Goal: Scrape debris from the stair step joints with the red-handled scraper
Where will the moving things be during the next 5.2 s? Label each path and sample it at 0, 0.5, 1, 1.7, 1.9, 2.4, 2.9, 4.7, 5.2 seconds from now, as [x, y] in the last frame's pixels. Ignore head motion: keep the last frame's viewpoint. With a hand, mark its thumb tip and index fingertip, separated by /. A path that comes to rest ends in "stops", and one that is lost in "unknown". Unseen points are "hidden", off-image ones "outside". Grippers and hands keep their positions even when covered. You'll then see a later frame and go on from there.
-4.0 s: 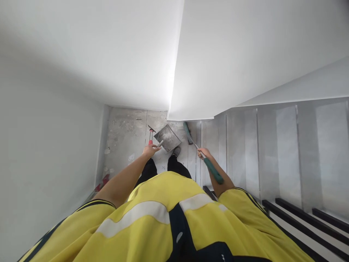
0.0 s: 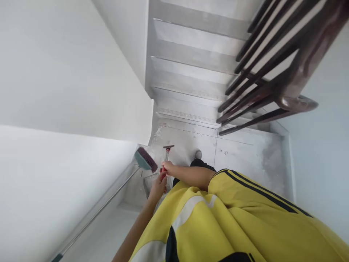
red-handled scraper: [165, 163] [194, 142] [192, 136] [198, 130] [196, 128] [197, 126] [194, 124] [194, 122] [192, 125]
right hand: [161, 166]/[162, 166] [191, 144]/[192, 143] [191, 137]/[192, 137] [196, 131]/[197, 131] [195, 128]/[196, 128] [196, 127]/[195, 122] [191, 123]/[192, 121] [190, 122]/[191, 121] [188, 124]/[189, 124]

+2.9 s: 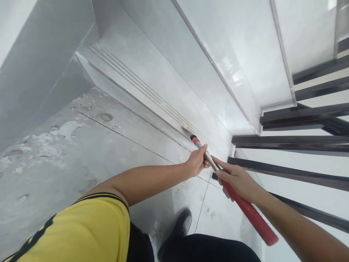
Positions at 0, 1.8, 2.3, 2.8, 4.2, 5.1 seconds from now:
red-handled scraper: [220, 175] [223, 166] [208, 172] [201, 174] [234, 153] [240, 136]
left hand: [208, 144]/[206, 154] [208, 140]/[205, 148] [203, 143]/[200, 151] [201, 142]/[198, 153] [210, 132]/[213, 142] [200, 130]/[203, 142]
right hand: [217, 172]/[213, 157] [214, 165]/[208, 158] [203, 170]/[201, 166] [198, 173]/[196, 161] [225, 152]/[219, 146] [199, 127]/[199, 125]

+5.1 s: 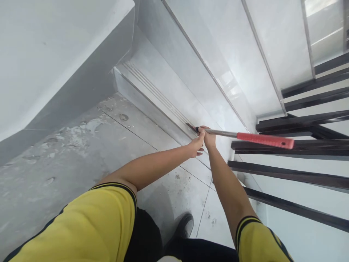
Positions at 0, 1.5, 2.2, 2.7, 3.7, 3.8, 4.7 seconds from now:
red-handled scraper: [237, 135] [243, 126] [242, 123] [231, 114] [234, 118] [243, 121] [241, 123]
left hand: [203, 130]/[205, 141] [213, 161]/[210, 163] [213, 161]/[210, 164] [214, 167]/[211, 169] [216, 169]/[212, 172] stops

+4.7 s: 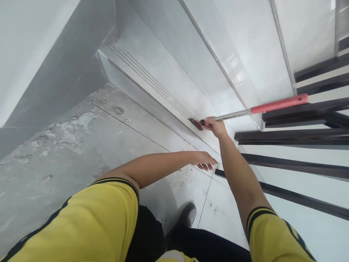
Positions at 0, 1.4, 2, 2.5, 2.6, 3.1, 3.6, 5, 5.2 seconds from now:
red-handled scraper: [247, 112] [264, 139] [264, 140] [263, 136] [259, 130] [258, 130] [262, 148] [261, 184] [261, 189]
left hand: [219, 165]/[214, 167] [211, 175]/[205, 176] [204, 153]/[199, 155] [201, 152]/[196, 155] [201, 152]/[196, 155] [202, 149]/[197, 151] [202, 148]/[197, 150] [202, 152]/[196, 153] [202, 153]/[196, 153]
right hand: [205, 120]/[206, 120] [227, 142]/[228, 141] [227, 143]/[227, 142] [226, 141]/[228, 140] [225, 139]/[227, 139] [224, 141]/[225, 141] [223, 142]/[224, 141] unknown

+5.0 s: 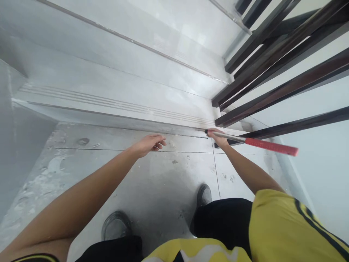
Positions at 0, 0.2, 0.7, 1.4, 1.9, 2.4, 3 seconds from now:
red-handled scraper: [244, 134] [247, 139] [238, 135] [256, 142] [252, 146] [246, 133] [260, 134]
left hand: [166, 137]/[165, 140] [167, 137]/[166, 141] [166, 137]/[165, 140] [166, 139]/[165, 142] [165, 141]/[164, 145] [164, 144]/[162, 147] [165, 146]/[163, 149]

